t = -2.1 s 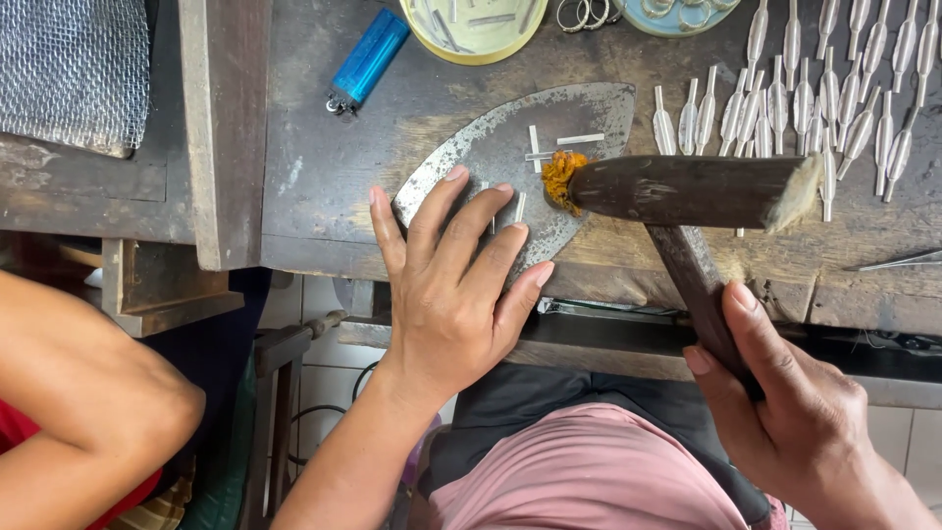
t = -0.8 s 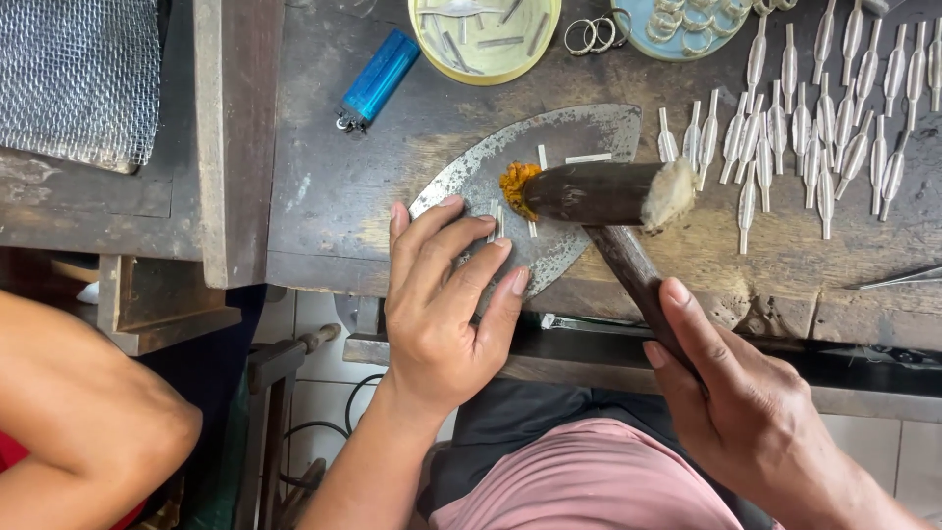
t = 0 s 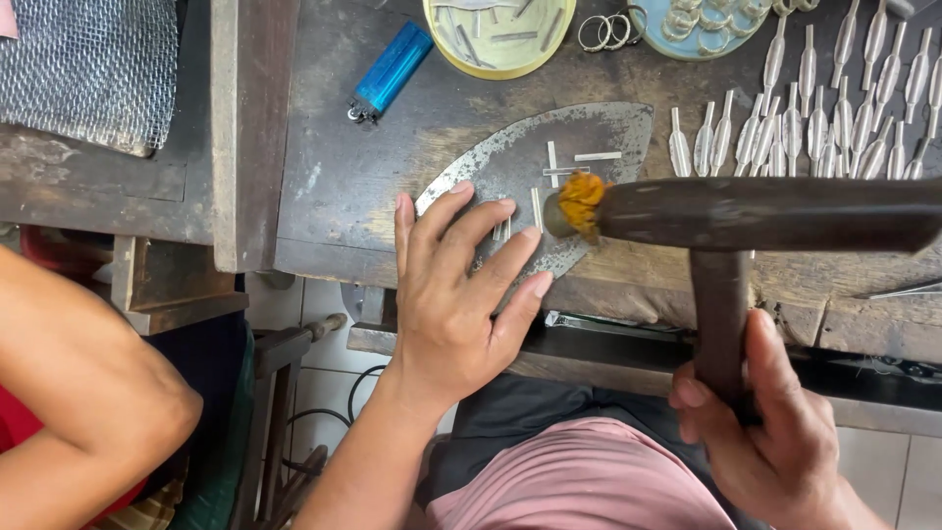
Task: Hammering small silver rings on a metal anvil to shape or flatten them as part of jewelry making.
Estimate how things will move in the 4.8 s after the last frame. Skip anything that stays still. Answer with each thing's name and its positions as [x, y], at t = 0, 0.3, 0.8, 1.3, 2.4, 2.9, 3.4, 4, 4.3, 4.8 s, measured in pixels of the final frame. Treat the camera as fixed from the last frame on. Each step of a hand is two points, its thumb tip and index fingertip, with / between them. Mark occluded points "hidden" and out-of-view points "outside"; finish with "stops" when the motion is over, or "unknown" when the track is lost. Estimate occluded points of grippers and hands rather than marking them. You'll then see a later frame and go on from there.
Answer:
hammer with orange cloth wrap: [720, 243] [742, 236] [741, 239] [732, 230] [742, 230] [747, 232] [734, 224] [617, 205] [596, 204] [599, 225]
small flat silver strip: [536, 209] [522, 187] hidden hidden [408, 162] stops
small flat silver strip: [497, 231] [497, 231] [497, 231] [497, 231] hidden [518, 209] [496, 216] [468, 224] stops
left hand: [543, 271]/[536, 242] [566, 267]/[534, 213] [501, 237]/[485, 175] [439, 207]/[448, 187] [502, 317]/[502, 309] [540, 213]/[536, 189] [540, 272]/[535, 234] [524, 274]/[509, 249] [520, 272]/[505, 255] [511, 269]/[498, 261]
right hand: [698, 388]/[765, 323] [701, 397]/[781, 321] [701, 401]/[782, 313] [697, 396]/[773, 313] [702, 392]/[779, 312] [704, 390]/[786, 307] [699, 390]/[773, 308] [666, 358]/[688, 292] [648, 355]/[665, 280] [653, 365]/[670, 295]

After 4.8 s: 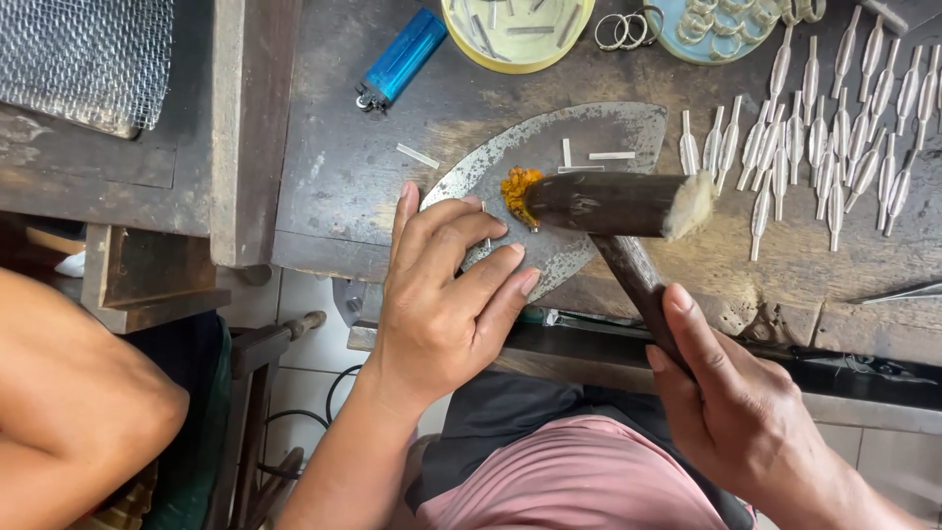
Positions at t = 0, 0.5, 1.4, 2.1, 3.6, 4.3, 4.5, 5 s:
hammer with orange cloth wrap: [612, 227] [639, 242] [710, 212] [605, 208] [611, 257] [663, 226] [656, 231] [677, 222]
small flat silver strip: [531, 219] [535, 215] [543, 206] [532, 213] hidden hidden hidden [543, 200]
left hand: [533, 269]/[518, 261] [532, 269]/[513, 245] [544, 221]/[537, 215] [558, 277]/[546, 241] [519, 267]/[484, 268] [563, 304]/[560, 298] [558, 267]/[550, 270] [556, 247]/[546, 230]
right hand: [663, 367]/[687, 298] [683, 375]/[709, 315] [718, 359]/[774, 297] [661, 352]/[679, 282] [671, 380]/[688, 317] [701, 372]/[740, 305] [701, 377]/[734, 311] [711, 367]/[752, 304]

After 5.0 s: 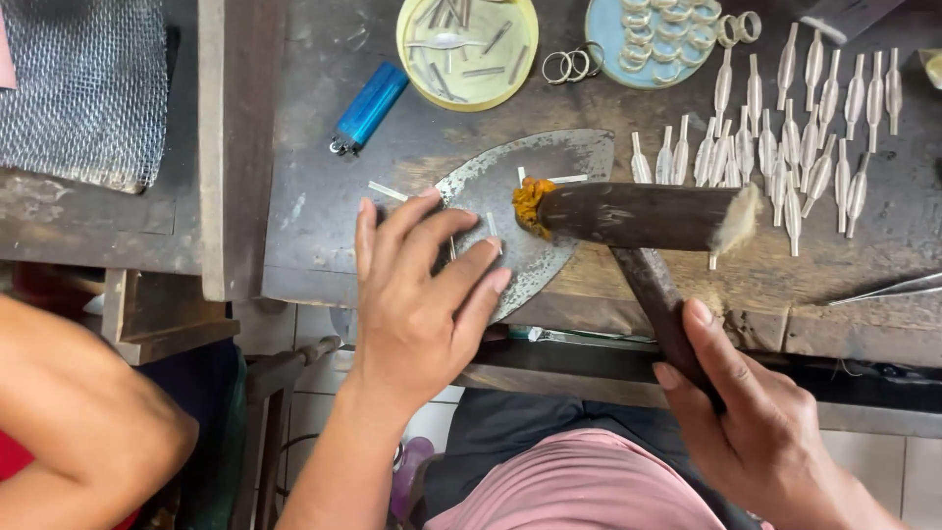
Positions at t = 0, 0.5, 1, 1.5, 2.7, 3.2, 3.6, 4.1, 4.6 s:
hammer with orange cloth wrap: [631, 238] [589, 229] [573, 236] [562, 262] [651, 251] [656, 247] [628, 243] [573, 273] [598, 272]
small flat silver strip: [492, 228] [489, 232] [488, 241] hidden hidden [486, 261] [481, 268] [479, 260] [476, 252]
left hand: [504, 271]/[496, 256] [514, 288]/[500, 258] [506, 296]/[499, 265] [467, 275]/[465, 258] [519, 313]/[513, 310] [477, 270]/[469, 284] [464, 273]/[468, 293] [467, 279]/[452, 309] [459, 263]/[458, 293]
right hand: [675, 377]/[703, 314] [641, 361]/[660, 301] [633, 369]/[645, 304] [624, 378]/[632, 314] [653, 390]/[697, 310] [656, 392]/[699, 310] [654, 387]/[682, 314] [640, 392]/[643, 334] [648, 393]/[669, 333]

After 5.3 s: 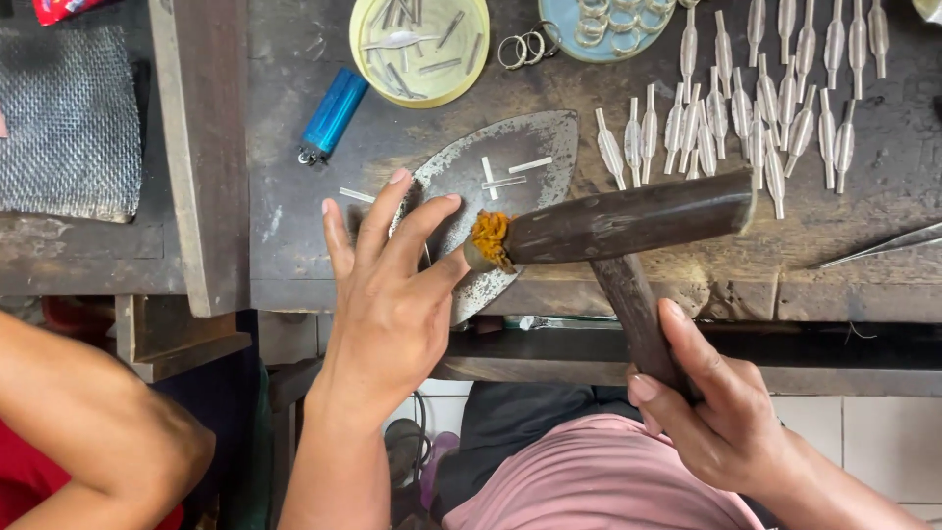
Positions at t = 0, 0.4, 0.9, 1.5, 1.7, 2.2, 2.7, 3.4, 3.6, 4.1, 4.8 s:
hammer with orange cloth wrap: [612, 250] [606, 250] [586, 213] [496, 125] [496, 125] [495, 137] [549, 238] [536, 249] [553, 242] [587, 218] [577, 220]
small flat silver strip: hidden hidden hidden hidden [518, 338] [517, 344] [492, 308] [460, 261] [451, 249] [456, 240] [455, 234]
left hand: [442, 270]/[462, 276] [472, 278]/[460, 273] [478, 321]/[479, 328] [507, 352]/[513, 342] [497, 341]/[496, 323] [501, 356]/[498, 366] [441, 255]/[431, 288] [442, 259]/[434, 286] [436, 254]/[432, 283] [451, 262]/[446, 262] [473, 284]/[456, 268]
right hand: [645, 389]/[672, 313] [644, 389]/[671, 312] [632, 378]/[652, 288] [540, 346]/[574, 217] [547, 343]/[578, 215] [544, 341]/[580, 228] [636, 363]/[626, 298] [625, 364]/[611, 301] [635, 365]/[633, 303] [655, 350]/[663, 288] [646, 352]/[654, 286]

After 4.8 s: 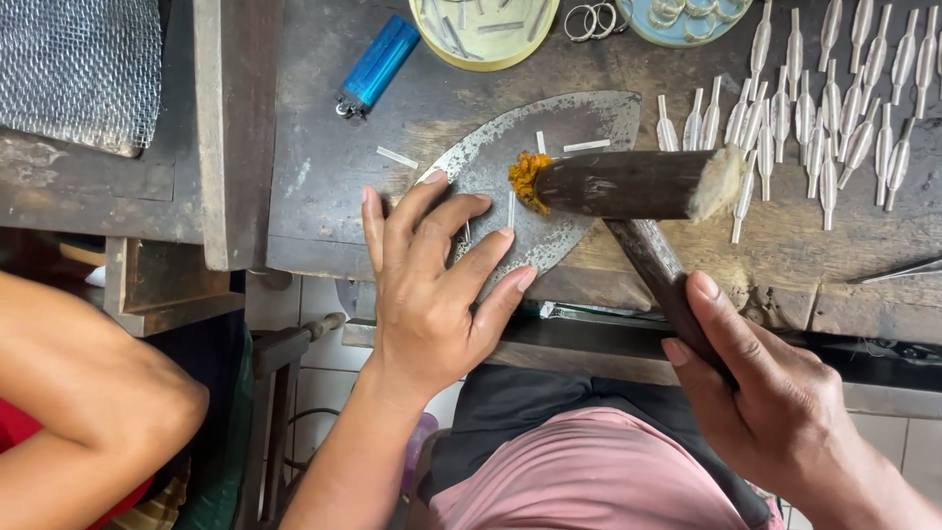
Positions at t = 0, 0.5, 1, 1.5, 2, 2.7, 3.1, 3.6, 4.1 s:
hammer with orange cloth wrap: [629, 211] [600, 216] [590, 244] [686, 224] [687, 219] [623, 204] [575, 197] [580, 221] [670, 233]
left hand: [528, 266]/[507, 247] [512, 260]/[500, 241] [485, 249]/[482, 240] [543, 280]/[518, 222] [523, 255]/[522, 255] [519, 258]/[512, 238] [486, 248]/[480, 244] [476, 242]/[475, 237] [527, 273]/[501, 225]
right hand: [684, 353]/[707, 286] [661, 347]/[675, 282] [656, 360]/[663, 299] [697, 359]/[753, 300] [704, 362]/[756, 302] [679, 346]/[699, 280] [643, 335]/[652, 261] [647, 354]/[656, 283] [682, 375]/[730, 294]

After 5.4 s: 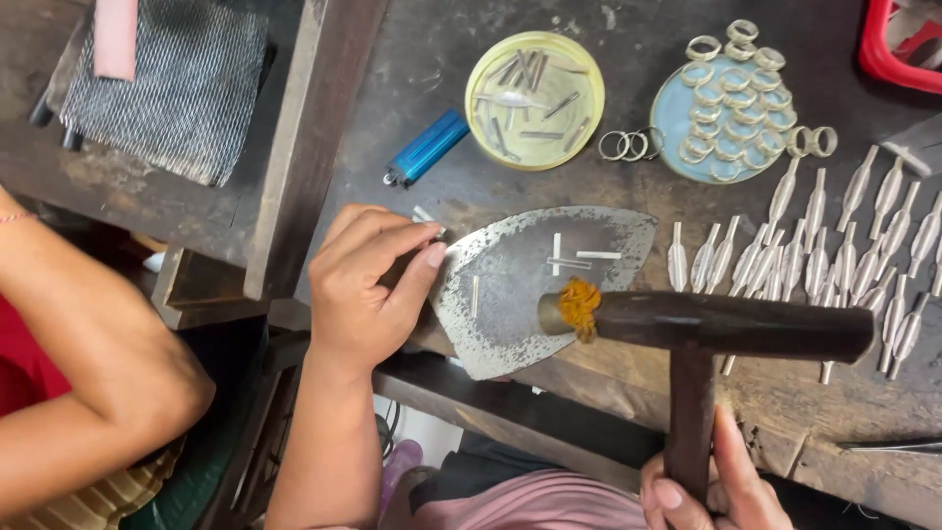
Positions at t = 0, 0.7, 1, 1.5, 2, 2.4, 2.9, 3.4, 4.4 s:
hammer with orange cloth wrap: [693, 343] [706, 318] [647, 314] [586, 304] [580, 318] [572, 336] [663, 338] [687, 324] [581, 308]
small flat silver strip: [475, 296] [519, 296] [510, 288] [500, 295] [492, 303] [497, 298] [504, 292] [501, 296] [495, 304]
left hand: [439, 242]/[438, 231] [530, 344]/[508, 302] [519, 362]/[506, 318] [506, 350]/[495, 321] [472, 327]/[470, 318] [466, 325]/[468, 318] [512, 347]/[503, 293] [509, 378]/[510, 375] [478, 340]/[477, 321]
right hand: [666, 500]/[726, 400] [665, 484]/[733, 419] [658, 464]/[698, 410] [613, 451]/[631, 386] [618, 453]/[631, 393] [612, 468]/[622, 412] [659, 476]/[714, 434] [672, 475]/[735, 432] [618, 450]/[635, 392]

